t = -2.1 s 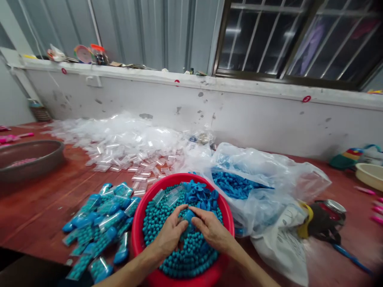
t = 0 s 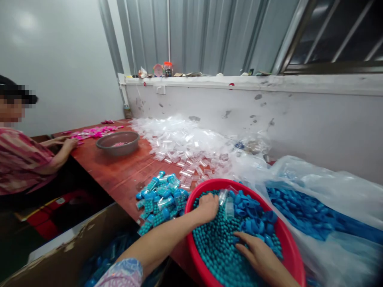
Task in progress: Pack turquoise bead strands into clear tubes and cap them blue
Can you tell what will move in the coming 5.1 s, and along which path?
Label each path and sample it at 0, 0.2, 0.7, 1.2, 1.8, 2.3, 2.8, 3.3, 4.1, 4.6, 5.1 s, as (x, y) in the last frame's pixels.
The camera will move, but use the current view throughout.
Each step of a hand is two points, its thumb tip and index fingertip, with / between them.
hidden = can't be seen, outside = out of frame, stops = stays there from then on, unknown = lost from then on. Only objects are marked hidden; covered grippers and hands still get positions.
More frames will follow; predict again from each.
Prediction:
clear plastic tube: (218, 205) (220, 208) (228, 217) (240, 225) (226, 232) (243, 223) (241, 227) (237, 229) (237, 235) (236, 233) (235, 230)
blue tube cap: hidden hidden hidden hidden hidden (258, 222) (254, 220) (244, 225) (243, 231) (241, 227) (239, 225)
left hand: (215, 204)/(218, 201) (219, 204)/(220, 200) (234, 214)/(229, 209) (238, 226)/(241, 224) (240, 237)/(233, 236) (250, 228)/(246, 225) (246, 225)/(240, 224) (246, 234)/(243, 224) (248, 240)/(245, 226) (245, 233)/(243, 224) (243, 233)/(238, 217)
right hand: (238, 245)/(232, 235) (239, 244)/(233, 234) (240, 231)/(233, 220) (246, 236)/(244, 237) (248, 229)/(245, 233) (260, 226)/(252, 213) (256, 223)/(249, 213) (250, 226)/(253, 240) (252, 237)/(260, 254) (253, 235)/(251, 243) (238, 238)/(237, 215)

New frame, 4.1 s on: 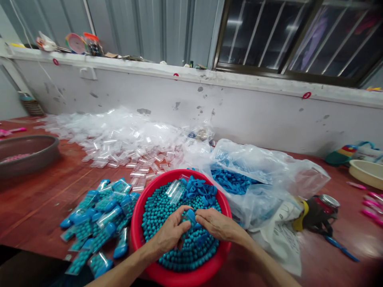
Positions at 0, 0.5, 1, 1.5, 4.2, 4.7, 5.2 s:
left hand: (193, 222)/(193, 209) (190, 217)/(190, 208) (189, 218)/(187, 204) (188, 221)/(189, 215) unknown
right hand: (196, 217)/(203, 229) (196, 216)/(196, 223) (184, 225)/(185, 203) (174, 242)/(182, 212) unknown

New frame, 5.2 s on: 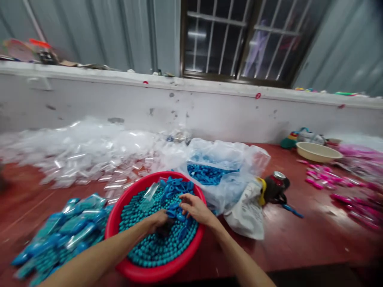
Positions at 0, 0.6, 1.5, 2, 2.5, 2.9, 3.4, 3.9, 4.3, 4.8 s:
clear plastic tube: (168, 217) (162, 211) (144, 221) (142, 219) (143, 220) (143, 220) (143, 221) (142, 221) (144, 219) (150, 221)
blue tube cap: hidden hidden hidden hidden hidden hidden hidden hidden (156, 205) (153, 212)
left hand: (175, 213)/(176, 215) (167, 212)/(164, 212) (150, 211)/(149, 214) (147, 208)/(148, 210) (150, 212)/(151, 213) (149, 212)/(150, 214) (149, 212)/(149, 214) (148, 211)/(148, 212) (151, 213)/(151, 213) (155, 215)/(157, 210)
right hand: (181, 204)/(178, 198) (180, 209)/(176, 208) (171, 217)/(169, 218) (171, 211)/(171, 215) (161, 210)/(159, 209) (169, 204)/(160, 200) (176, 211)/(176, 213) (159, 226)/(159, 233) (160, 210)/(157, 209) (160, 213)/(153, 218)

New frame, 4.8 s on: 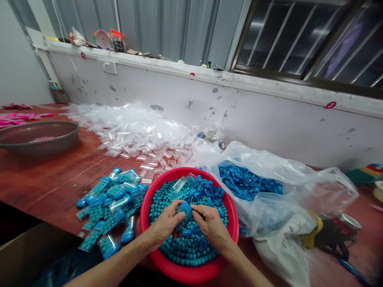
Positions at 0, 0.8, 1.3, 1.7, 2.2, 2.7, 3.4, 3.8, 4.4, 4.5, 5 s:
clear plastic tube: (179, 184) (179, 184) (179, 184) (179, 184) (179, 184) (179, 186) (186, 215) (191, 214) (198, 209) (197, 206) (196, 210)
blue tube cap: hidden hidden hidden hidden hidden hidden hidden hidden (220, 197) (220, 196) (201, 202)
left hand: (189, 212)/(187, 206) (193, 214)/(192, 207) (192, 213)/(194, 203) (191, 218)/(193, 215) (152, 183)/(153, 177) (179, 198)/(179, 196) (197, 211)/(196, 212) (198, 211)/(198, 210) (209, 206)/(206, 206) (206, 205)/(204, 204) (203, 208)/(202, 204)
right hand: (193, 211)/(185, 213) (201, 214)/(196, 202) (180, 243)/(188, 201) (177, 245)/(182, 210) (189, 204)/(187, 201) (197, 218)/(195, 216) (212, 211)/(211, 207) (203, 212)/(201, 206) (218, 201)/(217, 196) (219, 200)/(217, 199) (205, 205)/(198, 209)

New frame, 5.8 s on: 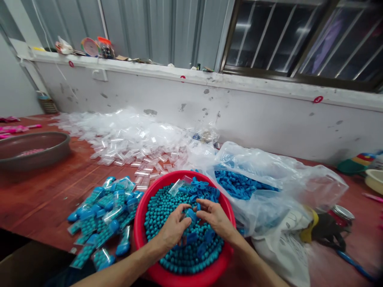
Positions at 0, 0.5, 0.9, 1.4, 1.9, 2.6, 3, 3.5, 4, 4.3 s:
clear plastic tube: (187, 219) (186, 220) (180, 217) (158, 194) (139, 175) stops
blue tube cap: (190, 213) (187, 214) (183, 209) (160, 189) (141, 171) stops
clear plastic tube: (176, 187) (176, 187) (176, 187) (176, 187) (179, 196) (185, 211) (190, 218) (184, 226) (192, 199) (194, 199)
left hand: (193, 218)/(193, 208) (192, 219)/(193, 212) (185, 212)/(186, 207) (146, 180)/(146, 173) (176, 191)/(179, 186) (183, 210)/(186, 209) (192, 199)/(196, 204) (186, 177)/(187, 185) (181, 181)/(178, 175) (190, 179)/(184, 173)
right hand: (197, 213)/(192, 202) (181, 238)/(185, 211) (183, 234)/(184, 206) (182, 224)/(181, 217) (190, 228)/(189, 228) (191, 213)/(194, 219) (191, 208)/(187, 215) (189, 219)/(190, 228) (195, 199)/(194, 202) (195, 198)/(196, 203)

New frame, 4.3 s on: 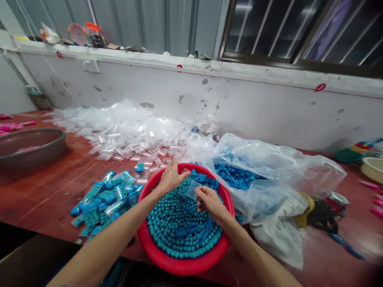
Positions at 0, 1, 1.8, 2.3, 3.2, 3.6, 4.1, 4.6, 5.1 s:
clear plastic tube: (193, 190) (190, 207) (186, 205) (181, 211) (181, 213) (182, 208) (182, 212) hidden hidden
blue tube cap: hidden hidden (191, 197) (186, 203) (185, 206) (186, 201) (184, 205) hidden hidden
left hand: (190, 171)/(183, 166) (202, 199)/(202, 198) (191, 202)/(190, 203) (187, 206)/(185, 208) (188, 208)/(188, 203) (188, 206)/(187, 198) (190, 208)/(189, 205) (123, 183)/(123, 173) (173, 193)/(173, 191)
right hand: (195, 189)/(195, 193) (197, 207)/(198, 203) (196, 199)/(189, 196) (193, 204)/(186, 203) (193, 212)/(187, 209) (189, 208)/(185, 195) (175, 231)/(180, 205) (196, 211)/(193, 208) (179, 221)/(177, 225)

